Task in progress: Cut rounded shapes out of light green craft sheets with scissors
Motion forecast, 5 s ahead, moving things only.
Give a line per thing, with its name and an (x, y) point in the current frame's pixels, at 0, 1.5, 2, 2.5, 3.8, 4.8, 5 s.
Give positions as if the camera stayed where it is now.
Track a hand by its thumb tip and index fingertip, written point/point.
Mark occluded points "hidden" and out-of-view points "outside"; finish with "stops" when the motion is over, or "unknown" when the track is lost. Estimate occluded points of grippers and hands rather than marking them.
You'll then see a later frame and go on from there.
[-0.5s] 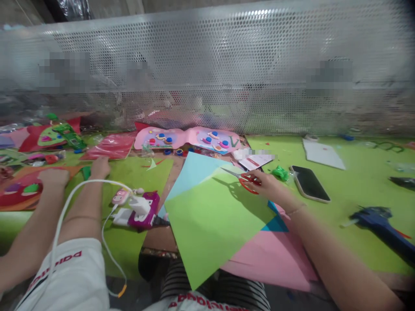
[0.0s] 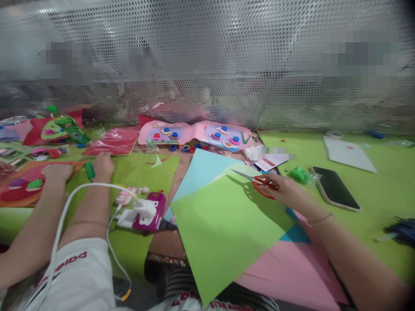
red-handled scissors: (261, 183) (263, 182) (259, 187) (263, 197) stops
plastic pack of craft sheets with pink front: (114, 141) (117, 137) (89, 116) (161, 113) (226, 223) (213, 206) (214, 205)
left hand: (111, 158)/(111, 155) (122, 152)/(122, 149) (49, 116)/(45, 107) (110, 101)/(106, 93) unknown
right hand: (260, 186)/(258, 181) (260, 185)/(258, 181) (257, 190)/(253, 185) (256, 179)/(255, 154) (277, 265)/(268, 236) (246, 257)/(240, 231) (247, 262)/(235, 251)

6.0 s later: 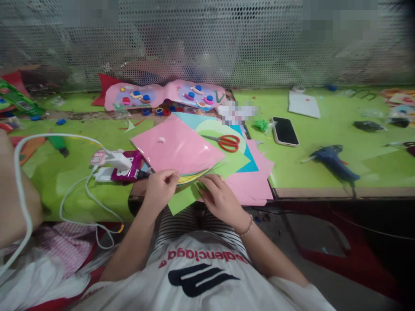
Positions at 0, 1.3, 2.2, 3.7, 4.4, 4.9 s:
left hand: (179, 174)/(181, 178) (179, 172)/(181, 176) (180, 172)/(181, 175) (175, 170)/(176, 175) (175, 168)/(174, 172) (175, 168)/(174, 172)
right hand: (203, 191)/(195, 180) (202, 192)/(194, 178) (198, 194)/(189, 183) (199, 189)/(186, 177) (197, 193)/(185, 180) (193, 194)/(183, 180)

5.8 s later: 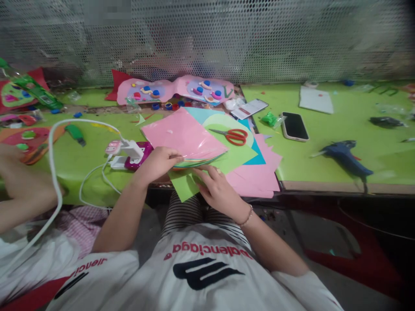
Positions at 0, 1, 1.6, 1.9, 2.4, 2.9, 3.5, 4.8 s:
left hand: (184, 159)/(182, 163) (187, 167)/(183, 172) (187, 168)/(184, 174) (187, 171)/(185, 175) (187, 171)/(185, 174) (186, 167)/(184, 172) (187, 166)/(187, 170) (183, 162)/(182, 168)

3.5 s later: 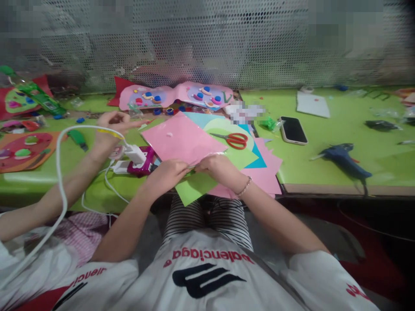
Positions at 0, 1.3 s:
right hand: (200, 169)/(197, 173) (192, 173)/(190, 171)

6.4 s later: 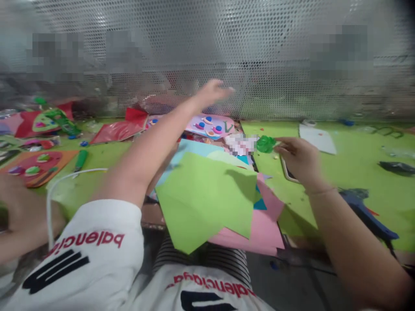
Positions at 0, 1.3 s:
left hand: (223, 92)/(219, 90) (210, 150)/(214, 136)
right hand: (274, 149)/(274, 142) (241, 173)/(241, 169)

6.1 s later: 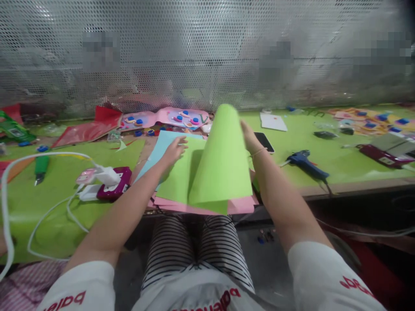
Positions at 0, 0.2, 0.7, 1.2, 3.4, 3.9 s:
red-handled scissors: hidden (222, 136) (231, 129) (222, 133) (224, 142) (225, 141)
light green craft sheet: (222, 164) (201, 178) (197, 173) (197, 171) (194, 166) (195, 166)
left hand: (184, 147)/(187, 137) (173, 132)/(186, 143) (184, 153)/(186, 147) (175, 143)/(174, 138) (169, 133)/(166, 131) (174, 137)/(170, 134)
right hand: (226, 132)/(228, 130) (221, 143)/(222, 139) (218, 137)/(227, 133) (211, 144)/(218, 138) (215, 142)/(221, 146) (214, 140)/(222, 147)

